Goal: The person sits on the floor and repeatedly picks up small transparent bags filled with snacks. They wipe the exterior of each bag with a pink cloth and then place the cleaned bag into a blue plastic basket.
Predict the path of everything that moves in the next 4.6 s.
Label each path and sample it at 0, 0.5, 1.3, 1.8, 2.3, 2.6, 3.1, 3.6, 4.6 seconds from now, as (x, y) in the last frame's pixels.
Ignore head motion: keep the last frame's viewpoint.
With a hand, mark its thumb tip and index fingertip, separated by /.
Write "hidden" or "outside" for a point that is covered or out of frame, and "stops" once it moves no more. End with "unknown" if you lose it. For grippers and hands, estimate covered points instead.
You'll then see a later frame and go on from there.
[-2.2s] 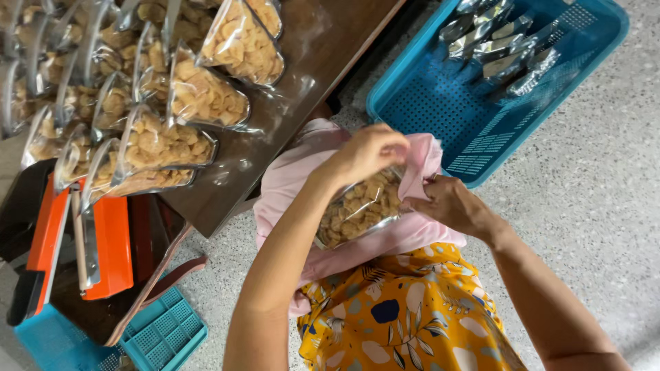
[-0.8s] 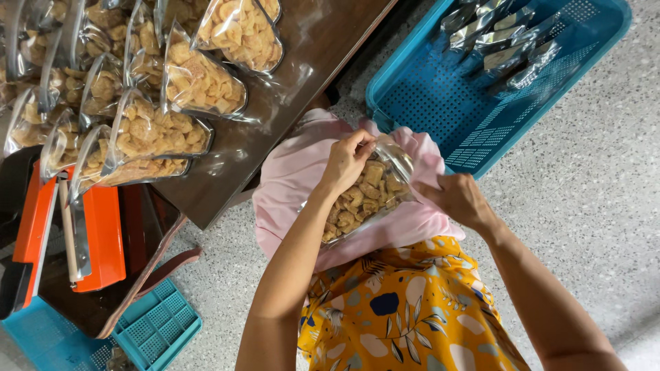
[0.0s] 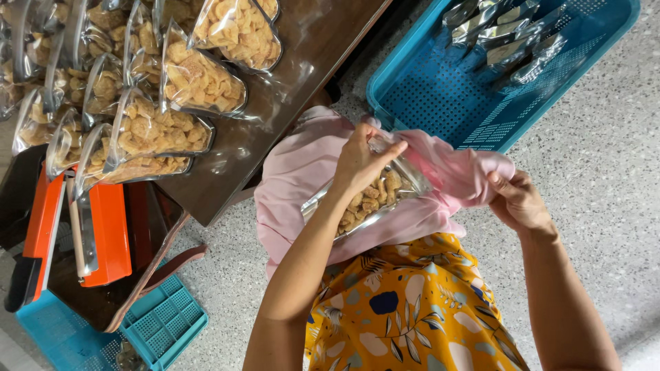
pink cloth: (361, 191) (360, 191) (343, 193) (343, 194) (345, 191) (341, 191) (348, 208) stops
clear snack bag with foil back: (366, 196) (365, 194) (367, 203) (372, 204) (366, 199) (355, 212) (344, 61) outside outside
clear snack bag with foil back: (530, 69) (530, 69) (530, 69) (530, 69) (530, 69) (530, 69) (530, 69) (530, 69) (497, 76)
left hand: (400, 147)/(376, 135) (394, 153)/(380, 134) (379, 147)/(378, 141) (380, 151)/(384, 144) (375, 143)/(376, 143) (385, 170)/(386, 155) (314, 9)/(316, 5) outside outside
right hand: (494, 180)/(482, 176) (452, 187)/(453, 168) (394, 164)/(403, 145) (389, 157)/(389, 146) (419, 189)/(424, 185) (415, 196)/(414, 187) (417, 193)/(422, 174) (459, 130)/(463, 129) (524, 98)/(521, 87)

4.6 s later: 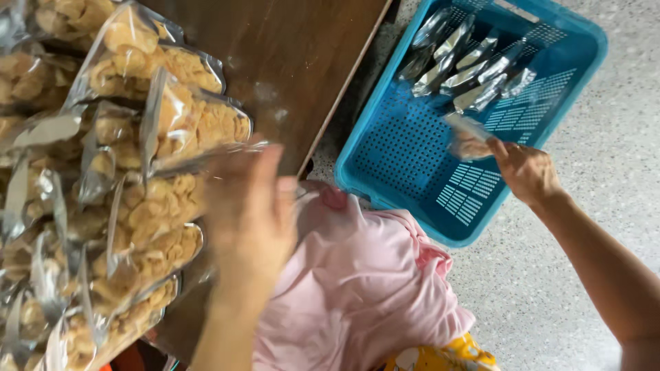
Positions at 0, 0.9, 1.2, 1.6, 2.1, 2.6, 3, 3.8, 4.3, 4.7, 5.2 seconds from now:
pink cloth: (356, 283) (361, 293) (396, 294) (412, 321) (354, 300) (380, 334) (347, 281) (360, 297) (342, 293) (368, 294) (330, 283)
clear snack bag with foil back: (469, 139) (310, 321) (324, 308) (346, 309) (326, 330) (346, 310) (324, 338) outside (351, 364) outside outside
left hand: (289, 179)/(275, 147) (235, 355)/(247, 323) (267, 339)/(276, 312) (305, 333)/(299, 308) (317, 335)/(318, 319) (309, 334)/(313, 321) (317, 334)/(320, 321) outside outside outside outside
right hand: (505, 152)/(498, 138) (410, 221)/(408, 224) (554, 223)/(494, 198) (554, 303)/(512, 243) (337, 316)/(332, 296) (495, 344)/(462, 286) (333, 319)/(346, 307) outside (398, 243)/(380, 235) outside (405, 257)/(390, 244)

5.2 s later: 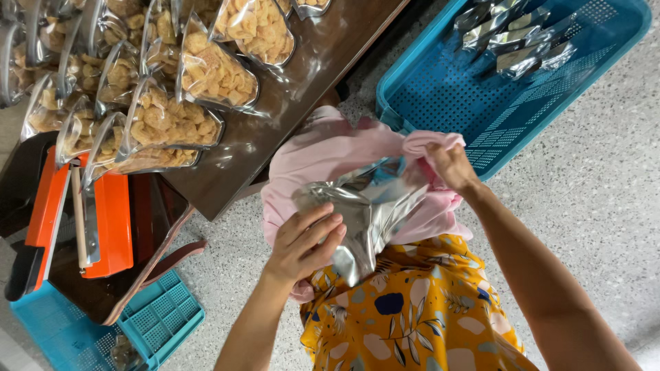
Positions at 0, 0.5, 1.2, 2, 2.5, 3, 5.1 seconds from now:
pink cloth: (351, 170) (346, 184) (353, 193) (363, 192) (364, 188) (352, 188) (374, 183)
clear snack bag with foil back: (363, 211) (376, 200) (376, 193) (374, 190) (375, 191) (367, 196) hidden
left hand: (347, 231)/(343, 232) (402, 156)/(417, 143) (390, 144)/(388, 140) (407, 144)/(385, 134) (407, 153)/(388, 131) (407, 159)/(399, 136) unknown
right hand: (433, 144)/(418, 142) (429, 201)/(430, 189) (432, 205)/(435, 196) (489, 183)/(472, 179) (436, 194)/(436, 167) (409, 163)/(419, 153) (426, 143)/(428, 136)

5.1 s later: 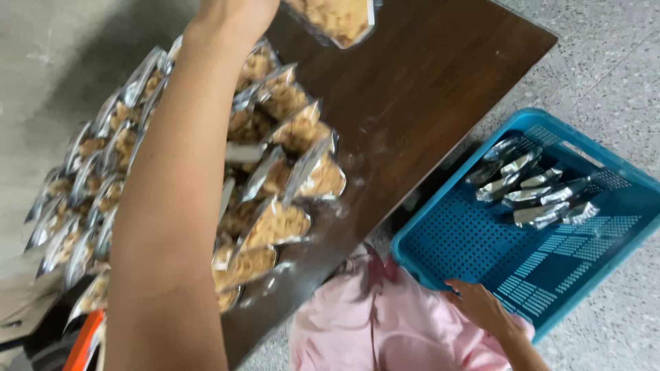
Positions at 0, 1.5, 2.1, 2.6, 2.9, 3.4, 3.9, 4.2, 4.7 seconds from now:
pink cloth: (392, 325) (392, 325) (392, 325) (429, 357) (418, 345) outside (387, 364) outside (392, 356)
clear snack bag with foil back: (495, 190) (463, 210) (451, 332) (368, 331) (389, 336) (414, 347) (391, 361) (403, 346) (378, 362)
right hand: (446, 293)/(448, 282) (481, 237)/(478, 228) (518, 266)/(530, 249) (577, 271)/(543, 261) (570, 348)/outside outside (444, 306)/(440, 312) outside/(546, 339) (414, 327)/(421, 326)

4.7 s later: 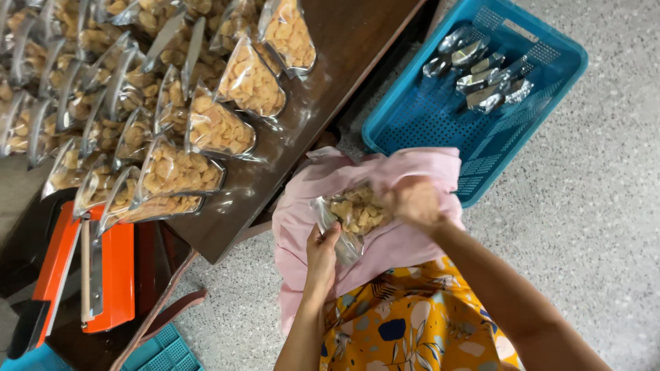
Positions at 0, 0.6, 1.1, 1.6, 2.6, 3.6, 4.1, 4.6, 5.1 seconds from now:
pink cloth: (366, 222) (398, 215) (351, 206) (378, 208) (361, 215) (359, 217) (377, 222) (373, 216) (353, 217)
clear snack bag with foil back: (353, 214) (376, 215) (371, 217) (362, 256) (387, 209) (383, 222) (382, 219) (381, 221) (372, 227)
left hand: (337, 225)/(340, 219) (359, 241)/(360, 239) (349, 244)/(352, 241) (355, 254)/(356, 249) (400, 168)/(400, 156) (391, 173)/(393, 169) (414, 175)/(391, 166) (408, 182)/(394, 166) (412, 187)/(399, 162)
right hand: (383, 193)/(390, 195) (501, 227)/(482, 208) (406, 175)/(397, 168) (375, 244)/(381, 236) (431, 219)/(437, 216) (405, 175)/(407, 168) (483, 209)/(469, 203) (444, 210)/(441, 189) (415, 194)/(417, 176)

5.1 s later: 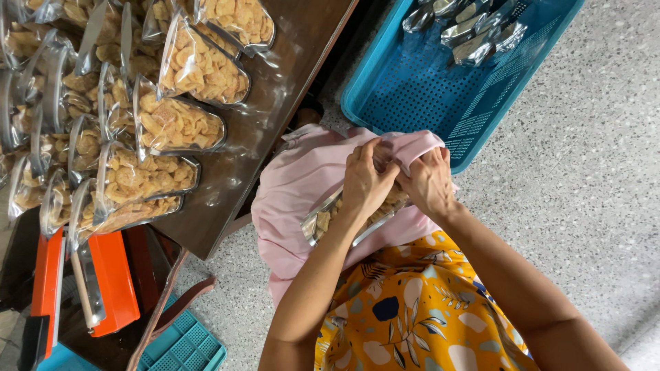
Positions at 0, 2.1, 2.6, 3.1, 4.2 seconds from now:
pink cloth: (335, 201) (350, 199) (341, 194) (341, 194) (363, 203)
clear snack bag with foil back: (460, 32) (460, 32) outside outside (324, 119)
right hand: (398, 171)/(399, 152) (418, 204)/(426, 205) (428, 54)/(439, 38) (446, 49)/(451, 48) (466, 121)/(462, 113)

